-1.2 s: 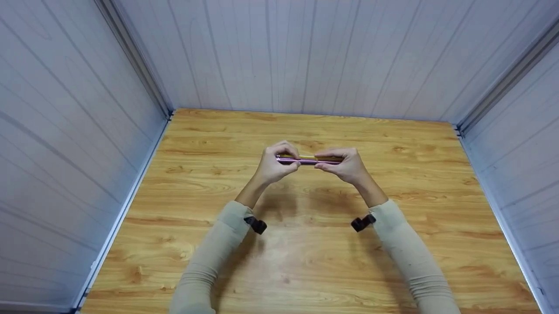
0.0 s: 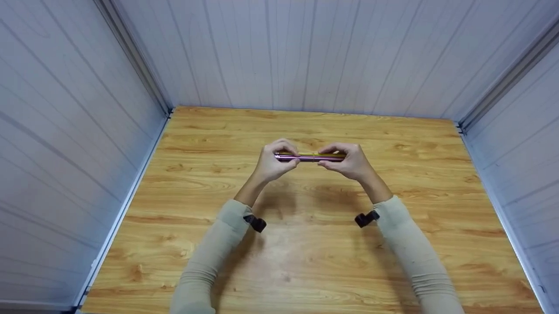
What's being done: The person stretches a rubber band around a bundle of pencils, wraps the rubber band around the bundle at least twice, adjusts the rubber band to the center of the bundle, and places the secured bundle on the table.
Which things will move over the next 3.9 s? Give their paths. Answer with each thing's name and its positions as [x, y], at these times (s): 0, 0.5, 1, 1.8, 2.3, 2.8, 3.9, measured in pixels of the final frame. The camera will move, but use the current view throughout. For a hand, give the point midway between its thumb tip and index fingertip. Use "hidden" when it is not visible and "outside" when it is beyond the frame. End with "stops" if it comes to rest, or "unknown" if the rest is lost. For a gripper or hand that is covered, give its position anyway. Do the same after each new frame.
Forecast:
bundle of purple and gold pencils: [309, 157] [308, 159] [307, 160] [309, 159] [308, 159] [308, 154] [306, 171]
left hand: [296, 156] [298, 158] [297, 159] [298, 159] [294, 160] [293, 153] [286, 170]
right hand: [315, 156] [310, 158] [310, 159] [308, 159] [316, 160] [314, 152] [314, 168]

